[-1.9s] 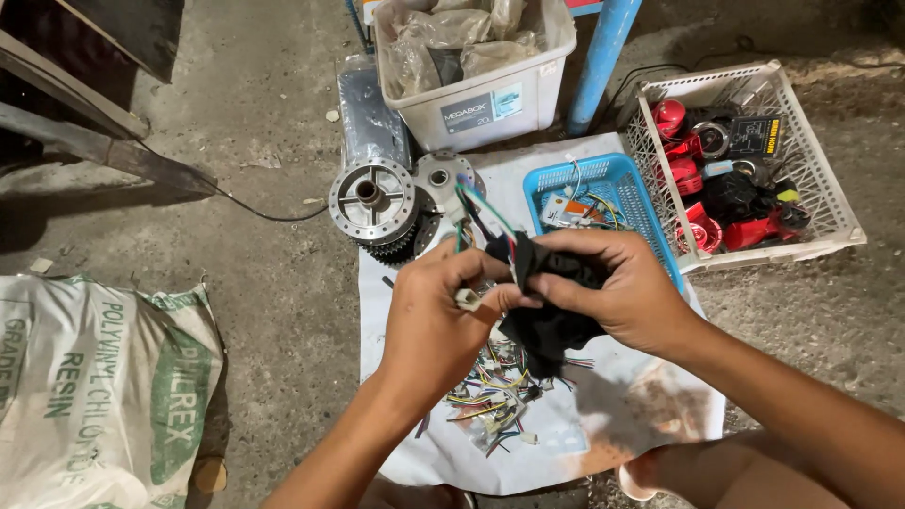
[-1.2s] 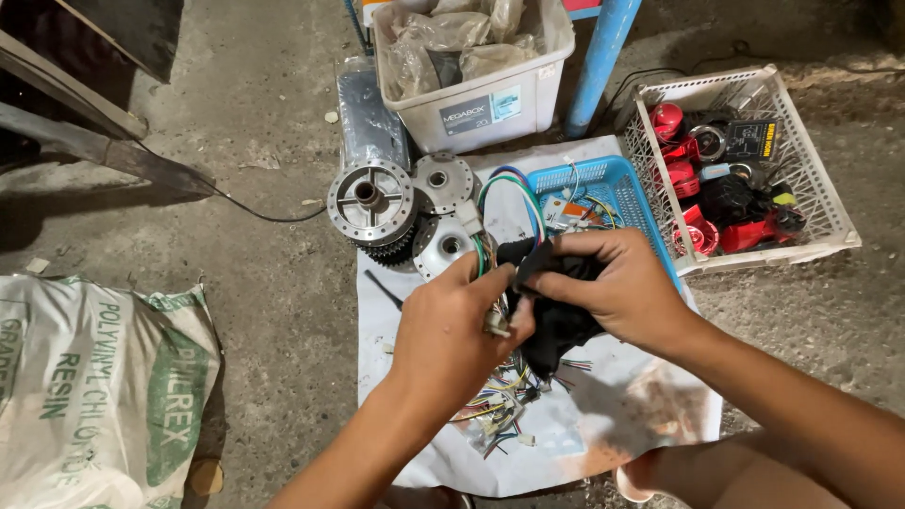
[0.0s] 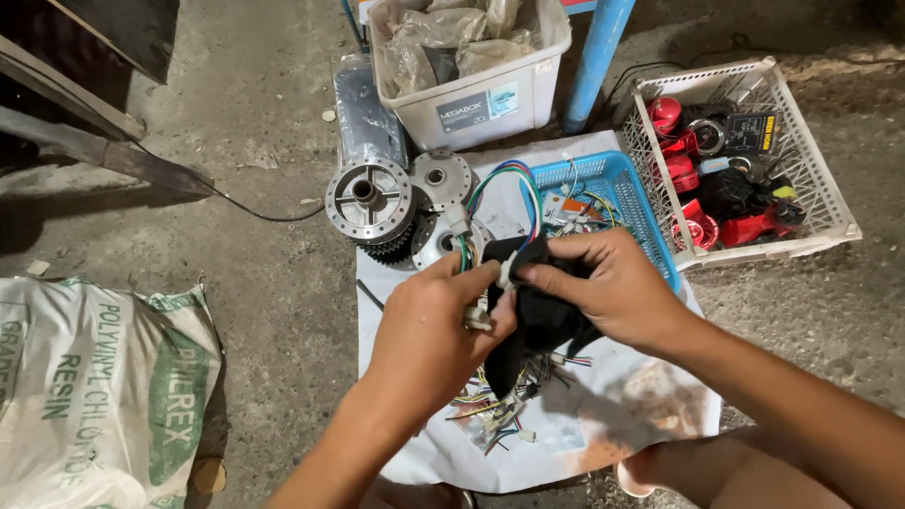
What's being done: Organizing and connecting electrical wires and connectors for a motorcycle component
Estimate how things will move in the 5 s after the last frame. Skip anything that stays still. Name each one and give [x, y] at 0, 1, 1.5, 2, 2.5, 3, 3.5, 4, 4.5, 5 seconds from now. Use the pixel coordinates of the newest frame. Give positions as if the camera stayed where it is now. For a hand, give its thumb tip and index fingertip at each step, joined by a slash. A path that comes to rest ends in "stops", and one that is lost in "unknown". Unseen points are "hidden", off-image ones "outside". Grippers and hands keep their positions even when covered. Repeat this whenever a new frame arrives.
black cloth: [537, 311] [553, 311] [556, 310] [538, 309] [544, 303] [545, 307] [543, 310] [547, 306] [529, 300] [526, 307]
multicolored wire harness with white connectors: [502, 243] [510, 237] [512, 242] [502, 237] [512, 254] [511, 260] [508, 265] [503, 269] [516, 230] [517, 244]
left hand: [502, 304]/[494, 286] [523, 283]/[512, 255] [526, 286]/[521, 267] [503, 266]/[494, 235] [519, 283]/[515, 266] [515, 293]/[509, 272] [516, 294]/[506, 270] [519, 289]/[512, 272] [494, 257]/[521, 260] [495, 265]/[508, 302]
right hand: [533, 280]/[518, 282] [542, 257]/[527, 261] [547, 251]/[530, 260] [542, 264]/[525, 265] [541, 255]/[528, 266] [533, 269]/[522, 269] [532, 268]/[516, 258] [534, 261]/[521, 258] [535, 254]/[518, 248] [521, 266]/[516, 270]

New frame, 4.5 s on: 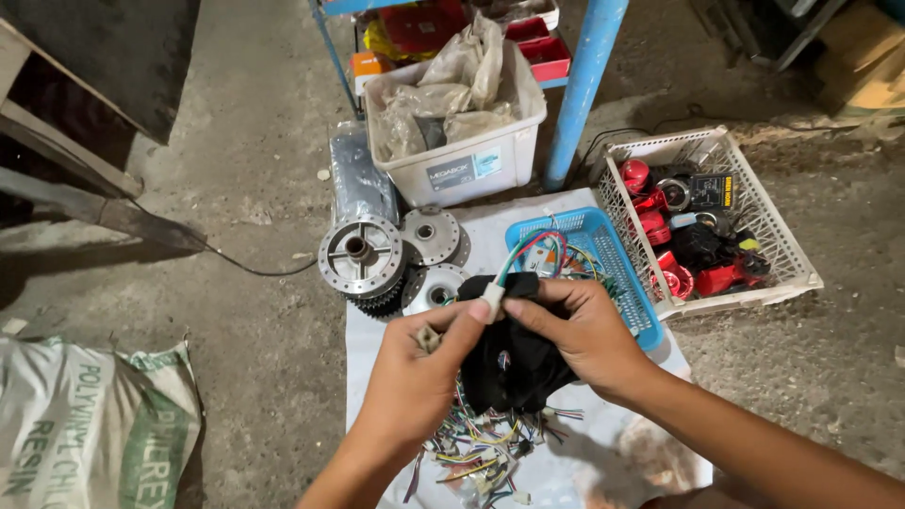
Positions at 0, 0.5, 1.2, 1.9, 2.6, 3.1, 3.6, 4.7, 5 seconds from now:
black cloth: [512, 353] [510, 361] [518, 354] [509, 353] [518, 339] [502, 358] [522, 352] [517, 371] [514, 372]
multicolored wire harness with white connectors: [498, 288] [499, 301] [495, 301] [466, 283] [449, 278] [422, 281] [425, 267] [447, 273] [444, 271]
left hand: [479, 314]/[504, 316] [480, 321]/[493, 356] [477, 315]/[472, 313] [478, 311]/[499, 333] [456, 291]/[446, 339] [454, 297]/[482, 316] [429, 283]/[454, 305] [453, 299]/[493, 309] [448, 298]/[485, 305]
right hand: [516, 309]/[500, 304] [504, 321]/[499, 325] [512, 304]/[513, 331] [507, 327]/[498, 311] [538, 318]/[524, 291] [505, 346]/[480, 303] [540, 319]/[525, 302] [507, 351]/[501, 338] [513, 330]/[499, 338]

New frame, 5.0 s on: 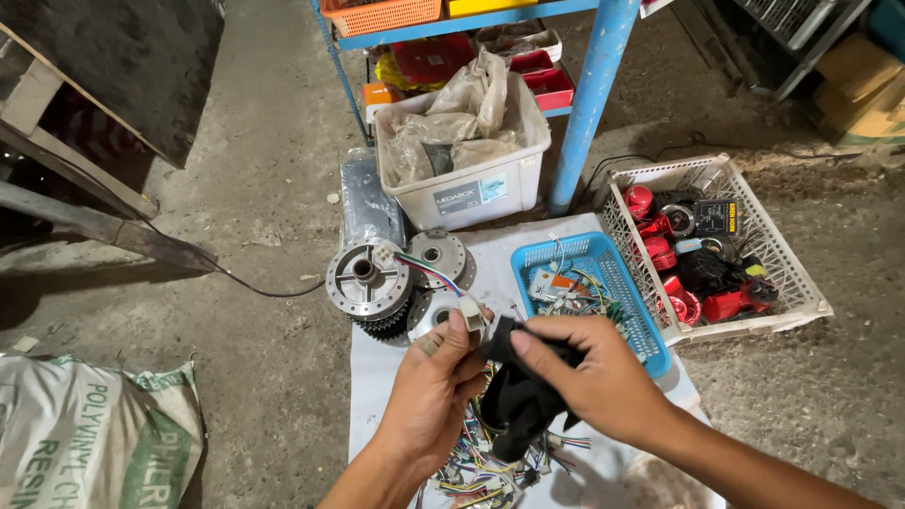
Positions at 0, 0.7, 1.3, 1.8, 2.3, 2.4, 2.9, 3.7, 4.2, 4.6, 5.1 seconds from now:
black cloth: [520, 390] [515, 390] [518, 405] [530, 407] [528, 408] [528, 408] [529, 405] [531, 403] [533, 399] [521, 368] [519, 380]
multicolored wire harness with white connectors: [452, 290] [460, 296] [467, 313] [463, 313] [462, 327] [461, 327] [458, 326] [456, 323] [439, 316] [445, 318] [471, 312]
left hand: [456, 316]/[492, 324] [481, 330]/[498, 347] [501, 344]/[522, 350] [493, 330]/[521, 347] [490, 335]/[513, 344] [488, 333]/[514, 350] [489, 332]/[515, 346] [478, 326]/[500, 348] [466, 317]/[495, 332] [481, 327]/[506, 349] [482, 326]/[479, 369]
right hand: [519, 348]/[506, 356] [520, 355]/[512, 341] [526, 358]/[538, 381] [523, 367]/[537, 369] [520, 363]/[527, 364] [520, 364]/[535, 367] [520, 365]/[524, 363] [517, 355]/[516, 350] [524, 348]/[520, 346] [517, 345]/[502, 306] [535, 339]/[519, 339]

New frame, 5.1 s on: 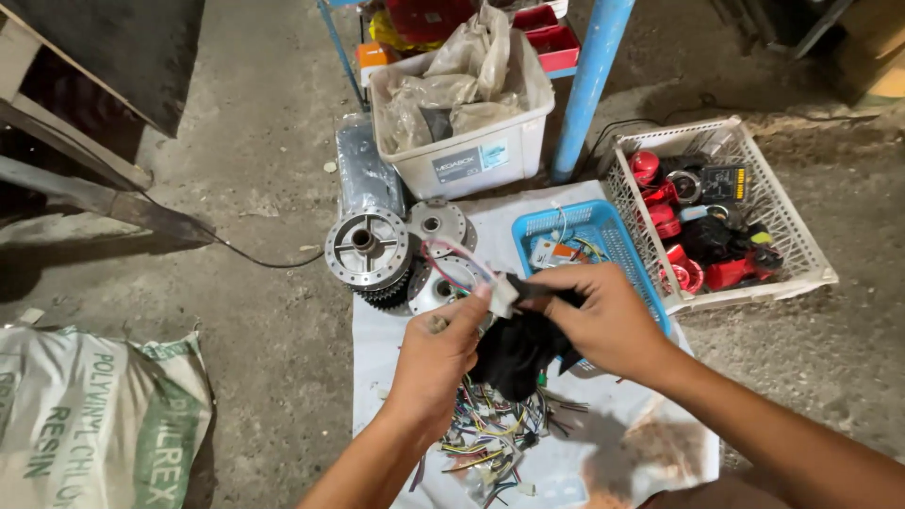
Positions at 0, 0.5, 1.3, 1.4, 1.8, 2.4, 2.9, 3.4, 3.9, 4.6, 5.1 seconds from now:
black cloth: [518, 346] [578, 274] [598, 261] [604, 256] [646, 228] [530, 350] [510, 364] [516, 334] [493, 381] [490, 377] [491, 367]
multicolored wire harness with white connectors: [470, 279] [437, 267] [382, 216] [410, 230] [305, 204] [464, 285] [422, 268] [460, 240] [440, 312] [419, 303] [418, 299]
left hand: [480, 293]/[477, 336] [475, 294]/[471, 320] [385, 269]/[396, 299] [411, 276]/[418, 299] [296, 251]/[331, 245] [460, 298]/[463, 292] [406, 263]/[401, 261] [431, 272]/[418, 249] [487, 308]/[503, 304] [475, 303]/[479, 288] [470, 299]/[478, 295]
right hand: [534, 305]/[518, 305] [621, 205]/[593, 201] [666, 188]/[637, 215] [668, 185]/[629, 199] [713, 166]/[674, 177] [528, 312]/[509, 312] [512, 343]/[488, 334] [540, 297]/[508, 275] [504, 343]/[493, 364] [501, 365]/[490, 371] [502, 354]/[482, 353]

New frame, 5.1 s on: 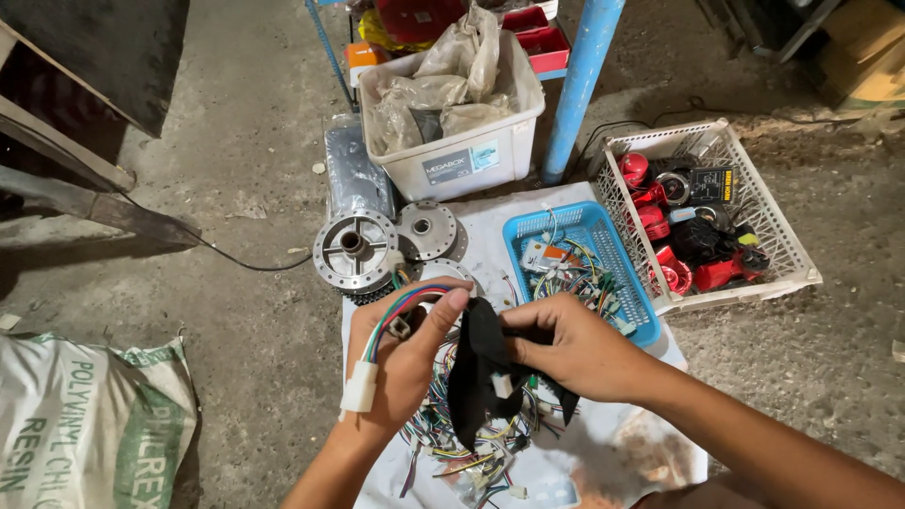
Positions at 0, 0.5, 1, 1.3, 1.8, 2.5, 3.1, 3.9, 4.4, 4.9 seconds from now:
black cloth: [484, 368] [486, 378] [492, 379] [497, 376] [493, 388] [503, 356] [503, 403] [509, 336] [537, 291] [500, 360]
multicolored wire harness with white connectors: [410, 300] [413, 304] [426, 306] [421, 299] [420, 301] [453, 327] [430, 289] [438, 309] [447, 307] [456, 308]
left hand: [462, 299]/[470, 295] [470, 308]/[477, 301] [474, 312]/[485, 305] [455, 294]/[461, 290] [461, 300]/[474, 304] [488, 311]/[492, 324] [418, 251]/[430, 269] [477, 309]/[478, 344] [483, 316]/[480, 303] [480, 320]/[483, 323]
right hand: [495, 354]/[475, 353] [506, 367]/[484, 366] [508, 365]/[499, 372] [514, 371]/[491, 363] [503, 359]/[513, 377] [496, 344]/[488, 352] [492, 369]/[497, 388] [528, 295]/[527, 332] [579, 244]/[559, 272] [498, 331]/[490, 348]

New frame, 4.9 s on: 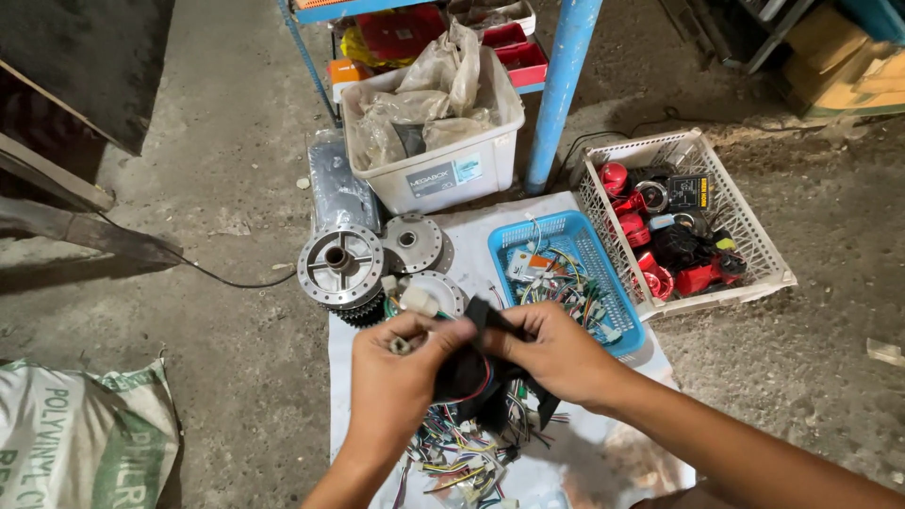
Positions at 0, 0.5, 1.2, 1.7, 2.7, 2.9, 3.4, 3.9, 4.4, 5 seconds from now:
black cloth: [484, 370] [475, 367] [488, 407] [473, 388] [470, 390] [482, 411] [510, 401] [518, 403] [538, 397] [574, 439]
multicolored wire harness with white connectors: [438, 320] [443, 321] [413, 308] [445, 325] [444, 326] [425, 311] [441, 281] [497, 300] [538, 323] [541, 321]
left hand: [463, 330]/[465, 334] [464, 329]/[465, 317] [371, 275]/[377, 274] [468, 331]/[463, 328] [470, 322]/[464, 312] [382, 274]/[385, 267] [395, 277]/[393, 288] [512, 314]/[507, 319] [547, 339]/[543, 340] [547, 303]/[546, 311]
right hand: [481, 341]/[473, 359] [480, 353]/[471, 363] [480, 387]/[476, 398] [480, 371]/[476, 384] [481, 360]/[480, 382] [489, 392]/[489, 409] [508, 363]/[504, 373] [521, 370]/[517, 377] [542, 368]/[546, 392] [573, 482]/[613, 508]

